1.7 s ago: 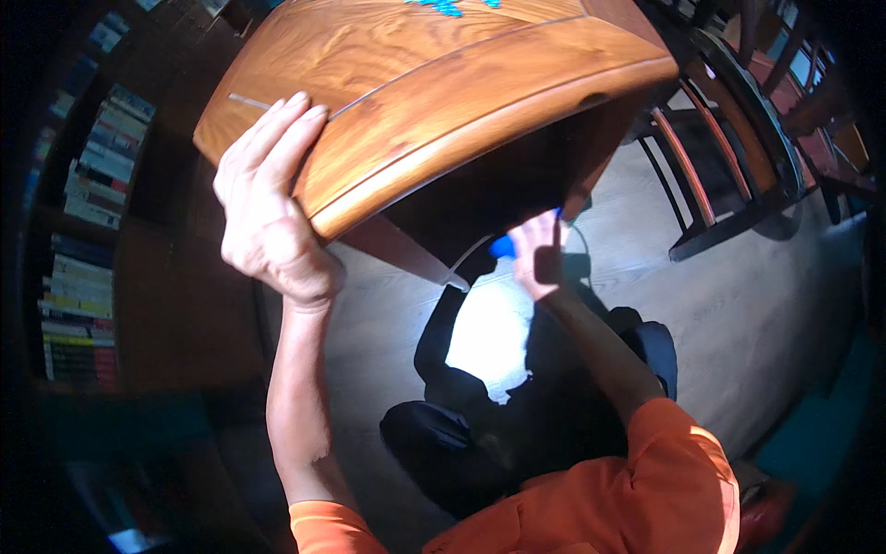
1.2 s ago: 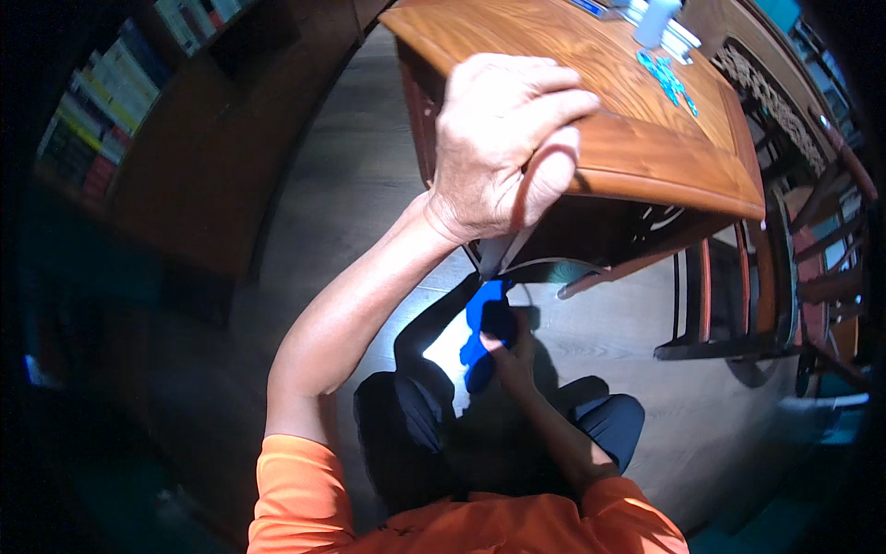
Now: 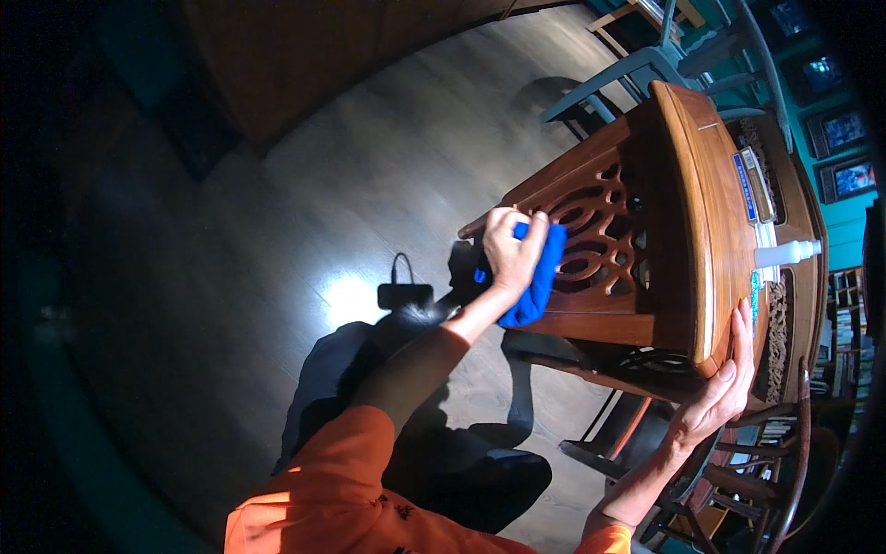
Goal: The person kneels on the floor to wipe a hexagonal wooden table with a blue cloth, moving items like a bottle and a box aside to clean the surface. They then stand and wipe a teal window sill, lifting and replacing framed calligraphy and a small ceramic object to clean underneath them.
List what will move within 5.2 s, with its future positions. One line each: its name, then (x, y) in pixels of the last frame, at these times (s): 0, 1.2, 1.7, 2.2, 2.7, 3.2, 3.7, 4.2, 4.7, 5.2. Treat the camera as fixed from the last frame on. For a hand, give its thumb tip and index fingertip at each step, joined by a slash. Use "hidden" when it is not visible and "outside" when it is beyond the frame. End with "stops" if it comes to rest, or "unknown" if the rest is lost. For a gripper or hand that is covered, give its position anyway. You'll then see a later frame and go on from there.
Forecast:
blue cloth: (537, 274) (540, 189) (466, 189) (468, 225) (625, 116) (620, 129) (602, 128) (655, 318) (690, 323) (483, 286)
left hand: (542, 217)/(528, 227) (529, 144)/(523, 141) (440, 144)/(460, 154) (458, 210)/(458, 212) (625, 122)/(608, 94) (609, 133)/(599, 100) (604, 120)/(587, 93) (647, 319)/(637, 304) (687, 370)/(693, 304) (482, 262)/(483, 257)
right hand: (737, 358)/(742, 311) (735, 356)/(740, 312) (739, 366)/(746, 318) (748, 376)/(754, 320) (733, 364)/(739, 318) (731, 360)/(737, 318) (729, 352)/(738, 311) (729, 352)/(737, 314) (723, 347)/(734, 309) (725, 344)/(736, 312)

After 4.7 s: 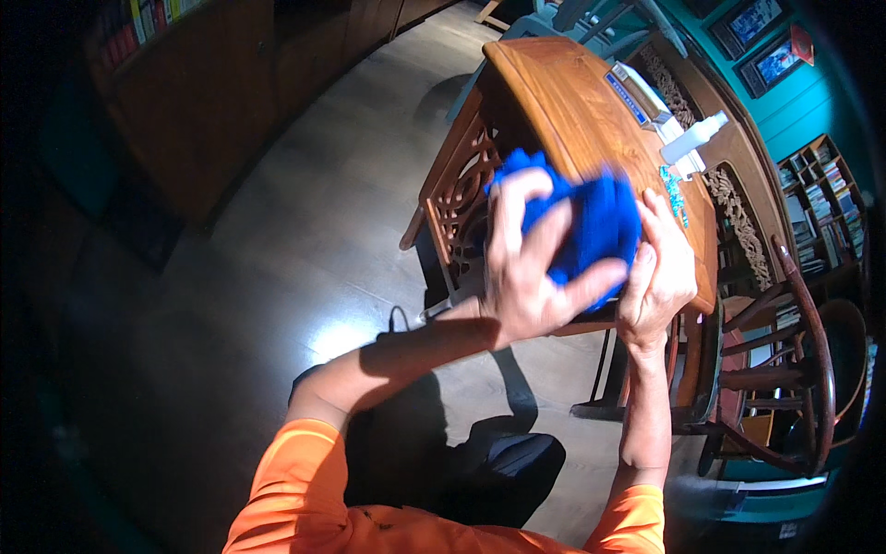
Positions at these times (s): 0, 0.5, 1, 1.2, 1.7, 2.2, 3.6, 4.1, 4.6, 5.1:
blue cloth: (588, 229) (435, 285) (464, 351) (512, 381) (670, 283) (690, 226) (565, 339) (558, 313) (564, 256) (525, 322)
left hand: (611, 274)/(580, 210) (426, 263)/(428, 259) (473, 342)/(465, 323) (513, 369)/(507, 352) (613, 280)/(680, 263) (625, 254)/(676, 260) (622, 253)/(676, 254) (630, 253)/(680, 253) (620, 250)/(675, 236) (628, 248)/(680, 238)
right hand: (647, 243)/(643, 205) (645, 238)/(644, 205) (528, 387)/(563, 345) (508, 421)/(532, 360) (671, 297)/(685, 278) (691, 233)/(701, 225) (560, 338)/(573, 333) (559, 316)/(568, 305) (577, 248)/(576, 238) (536, 318)/(536, 304)

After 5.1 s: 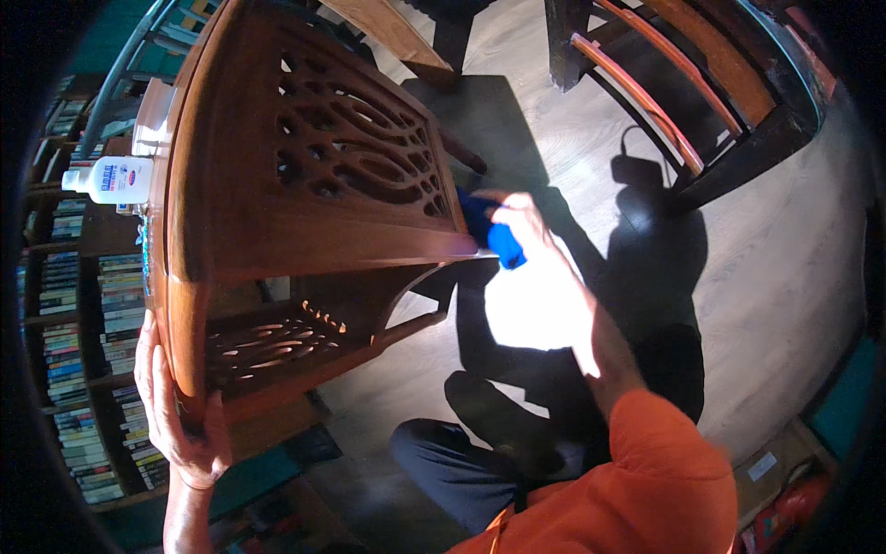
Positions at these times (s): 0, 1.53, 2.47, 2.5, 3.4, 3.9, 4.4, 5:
blue cloth: (491, 229) (441, 357) (245, 458) (253, 453) (270, 9) outside (251, 53) (139, 464)
left hand: (198, 394)/(156, 340) (224, 379)/(174, 358) (199, 444)/(172, 387) (206, 437)/(177, 386) (217, 417)/(193, 386) (223, 432)/(195, 394) (239, 435)/(222, 399) (245, 531)/(244, 523)
right hand: (492, 213)/(481, 197) (493, 396)/(463, 332) (247, 451)/(211, 433) (253, 448)/(218, 423) (227, 4)/outside (220, 4)/outside (233, 44)/(228, 10) (129, 443)/(111, 392)

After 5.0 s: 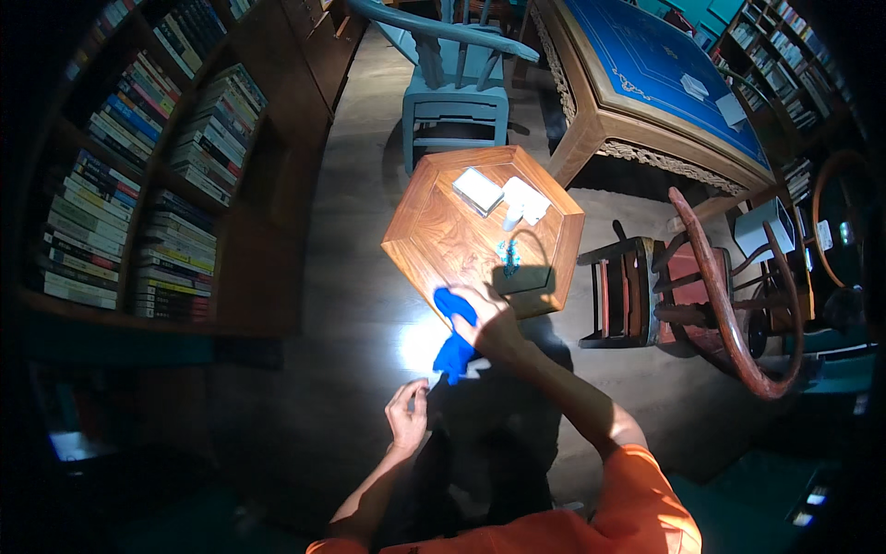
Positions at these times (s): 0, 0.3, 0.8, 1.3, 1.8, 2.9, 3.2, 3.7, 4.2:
blue cloth: (454, 332) (423, 288) (544, 366) (573, 345) (586, 357) (583, 363) (581, 366) (564, 338) (575, 384)
pile of small turquoise pieces: (508, 256) (508, 256) (508, 256) (508, 256) (506, 254) (503, 256) (500, 260) (488, 261) (490, 266)
left hand: (419, 389)/(424, 383) (405, 417)/(412, 412) (483, 296)/(473, 289) (490, 291)/(475, 273) (484, 285)/(474, 268) (493, 286)/(483, 291) (489, 286)/(479, 288) (470, 282)/(453, 291) (474, 288)/(463, 290)
right hand: (454, 320)/(452, 289) (399, 311)/(389, 293) (544, 346)/(524, 343) (579, 342)/(560, 336) (589, 352)/(572, 345) (586, 360)/(571, 352) (584, 362)/(569, 351) (569, 358)/(556, 352) (574, 378)/(561, 368)

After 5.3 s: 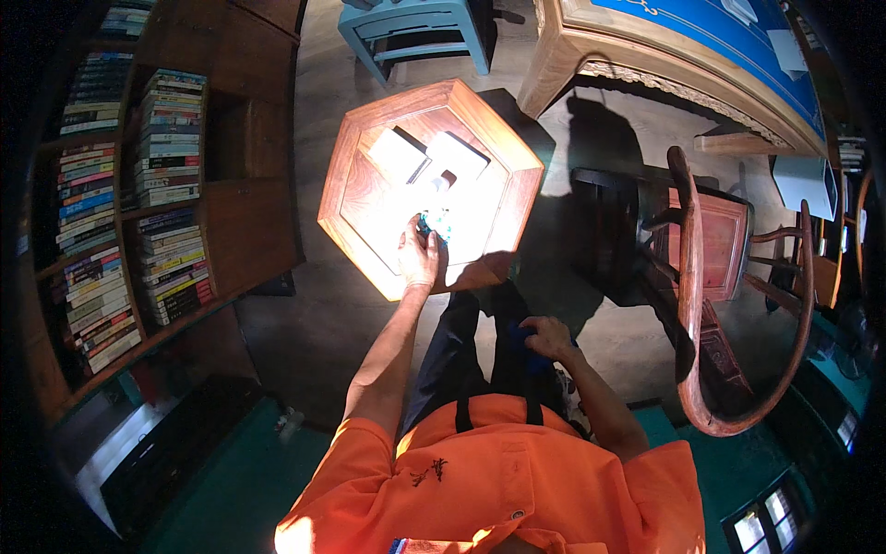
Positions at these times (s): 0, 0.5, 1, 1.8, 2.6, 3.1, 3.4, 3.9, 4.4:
left hand: (433, 235)/(416, 217) (430, 234)/(416, 214) (428, 235)/(413, 214) (424, 247)/(409, 228) (428, 242)/(409, 220) (433, 250)/(423, 225) (432, 251)/(422, 227) (434, 256)/(423, 244) (439, 257)/(430, 244)

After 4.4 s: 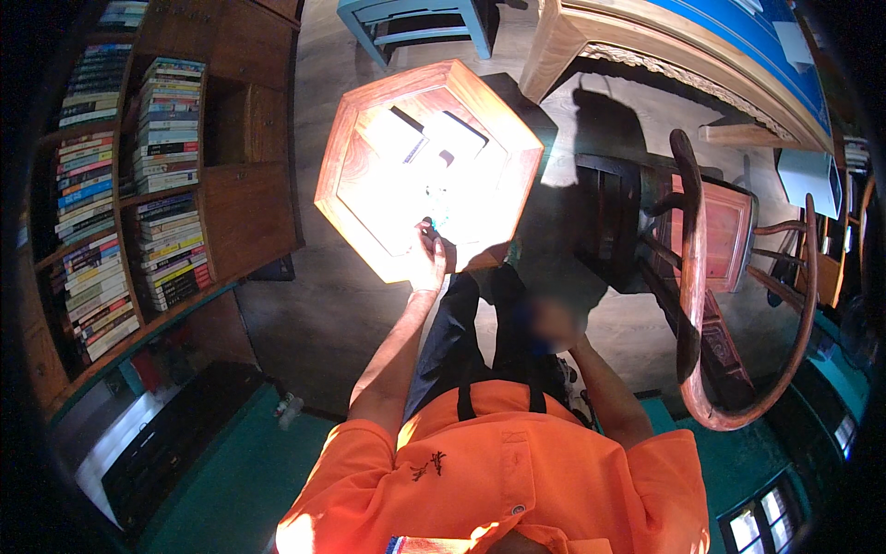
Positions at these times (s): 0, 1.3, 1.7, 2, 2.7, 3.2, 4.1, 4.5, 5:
blue cloth: hidden (538, 337) (539, 338) (541, 338) (555, 279) (566, 113) (446, 75) (366, 102) (354, 122)
stack of two card boxes: (395, 134) (395, 134) (395, 134) (395, 134) (395, 134) (395, 134) (397, 139) (374, 187) (358, 220)
left hand: (437, 240)/(428, 226) (444, 233)/(432, 226) (446, 232)/(435, 227) (440, 234)/(433, 230) (432, 270)/(430, 269) (393, 265)/(391, 262) (422, 166)/(393, 109) (399, 211)/(361, 164) (383, 238)/(340, 196)

